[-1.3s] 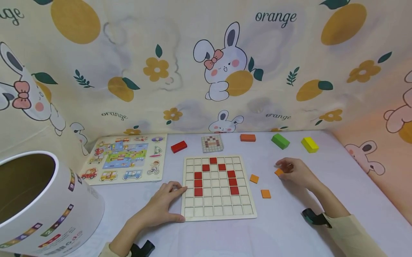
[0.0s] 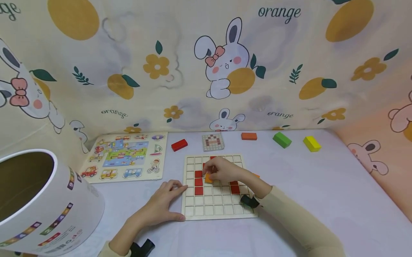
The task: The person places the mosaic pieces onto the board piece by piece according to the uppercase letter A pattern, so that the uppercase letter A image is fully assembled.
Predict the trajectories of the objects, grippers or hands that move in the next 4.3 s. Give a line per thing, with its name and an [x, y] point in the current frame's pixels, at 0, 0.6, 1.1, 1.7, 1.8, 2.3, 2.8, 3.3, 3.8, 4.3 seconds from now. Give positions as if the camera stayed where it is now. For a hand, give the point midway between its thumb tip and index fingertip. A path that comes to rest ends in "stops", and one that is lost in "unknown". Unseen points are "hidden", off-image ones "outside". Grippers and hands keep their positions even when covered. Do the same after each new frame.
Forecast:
orange square mosaic tile: [257, 176] [257, 176] [257, 176] [257, 176] [256, 179] [257, 179] [253, 181] [230, 176] [214, 180] [216, 182]
right hand: [211, 176] [209, 180] [212, 177] [258, 176] [259, 178] [259, 179] [254, 180] [231, 174] [215, 178] [217, 180]

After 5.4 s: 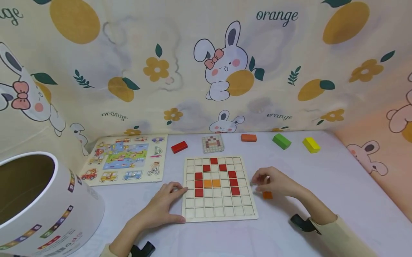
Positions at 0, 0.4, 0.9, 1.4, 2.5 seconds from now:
right hand: [256, 186] [266, 192] [267, 194] [266, 197] unknown

